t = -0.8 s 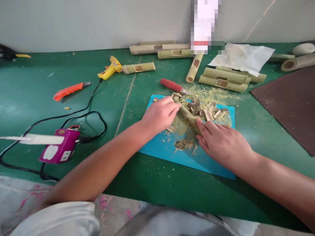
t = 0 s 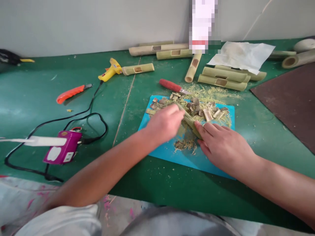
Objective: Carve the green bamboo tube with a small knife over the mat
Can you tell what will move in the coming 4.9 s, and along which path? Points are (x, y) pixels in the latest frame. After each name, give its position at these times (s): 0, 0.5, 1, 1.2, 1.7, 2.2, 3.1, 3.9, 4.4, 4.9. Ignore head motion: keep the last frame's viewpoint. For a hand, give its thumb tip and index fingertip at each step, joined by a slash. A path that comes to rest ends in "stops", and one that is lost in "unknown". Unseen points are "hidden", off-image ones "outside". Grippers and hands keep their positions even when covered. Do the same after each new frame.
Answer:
left hand: (182, 117)/(185, 115) (182, 118)/(186, 115) (185, 120)/(188, 118) (184, 120)/(186, 117) (184, 119)/(186, 118) (181, 113)/(183, 111) (178, 115)/(182, 112) (178, 116)/(182, 112) (176, 116)/(179, 113) (175, 110)/(175, 106)
right hand: (202, 136)/(196, 123) (202, 136)/(197, 124) (203, 138)/(197, 124) (204, 138)/(196, 125) (203, 139)/(195, 125) (202, 137)/(199, 123) (204, 140)/(202, 132) (203, 139)/(201, 128) stops

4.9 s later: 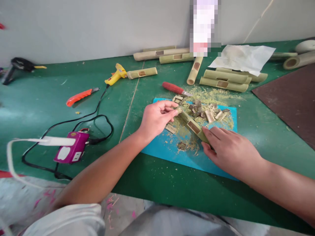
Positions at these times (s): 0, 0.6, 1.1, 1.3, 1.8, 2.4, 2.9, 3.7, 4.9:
small metal knife blade: (177, 109) hidden hidden hidden (194, 138) (199, 135) (198, 136) hidden hidden
left hand: (177, 112)/(178, 108) (182, 127)/(188, 128) (194, 139)/(199, 135) (193, 137)/(198, 135) (189, 135)/(189, 138) (198, 135)/(194, 130) (200, 137)/(197, 134) (180, 112)/(181, 110) (185, 117)/(185, 118)
right hand: (206, 140)/(204, 130) (204, 138)/(201, 124) (202, 138)/(204, 144) (202, 136)/(204, 144) (202, 135)/(204, 144) (203, 135)/(206, 143) (202, 133)/(204, 141) (206, 138)/(205, 134) (205, 140)/(202, 136)

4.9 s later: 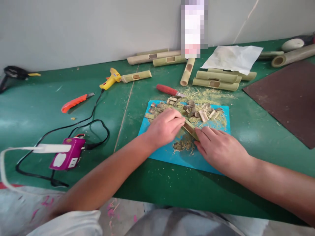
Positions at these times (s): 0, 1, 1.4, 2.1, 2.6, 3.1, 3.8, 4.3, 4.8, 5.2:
small metal knife blade: hidden hidden hidden hidden (169, 106) (172, 110) (173, 110) (184, 121) (192, 131) (191, 132)
left hand: (179, 117)/(180, 118) (179, 117)/(179, 117) (173, 115)/(176, 112) (171, 112)/(174, 110) (168, 110)/(170, 104) (174, 115)/(173, 108) (172, 112)/(173, 108) (182, 123)/(182, 120) (189, 133)/(190, 132) (190, 134)/(189, 133)
right hand: (200, 139)/(197, 135) (200, 139)/(196, 133) (200, 138)/(197, 133) (200, 138)/(196, 131) (201, 138)/(197, 131) (201, 138)/(196, 130) (201, 138)/(197, 130) (195, 135)/(197, 124) (196, 133)/(198, 138) (194, 135)/(203, 142)

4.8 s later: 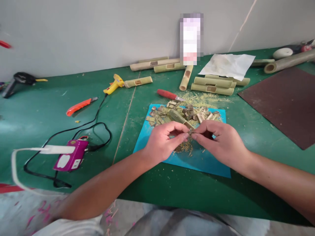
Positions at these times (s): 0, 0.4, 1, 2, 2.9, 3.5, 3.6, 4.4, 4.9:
left hand: (187, 135)/(188, 134) (188, 136)/(187, 135) (167, 113)/(169, 113) (171, 116)/(174, 115) (173, 118)/(173, 115) (173, 117)/(173, 114) (172, 118)/(173, 115) (170, 116)/(173, 115) (173, 120)/(175, 114)
right hand: (193, 135)/(195, 140) (191, 137)/(201, 144) (198, 138)/(203, 138) stops

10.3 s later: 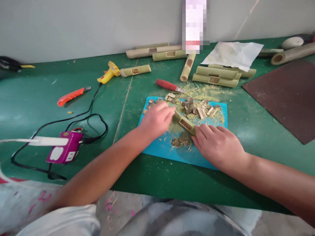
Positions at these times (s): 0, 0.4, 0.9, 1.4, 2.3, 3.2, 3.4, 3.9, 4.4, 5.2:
left hand: (176, 113)/(176, 114) (173, 113)/(177, 112) (178, 116)/(181, 112) (175, 114)/(178, 111) (177, 117)/(180, 114) (174, 115)/(176, 112) (174, 115)/(176, 113) (174, 116)/(176, 115) (174, 116)/(178, 113) (180, 119)/(183, 114)

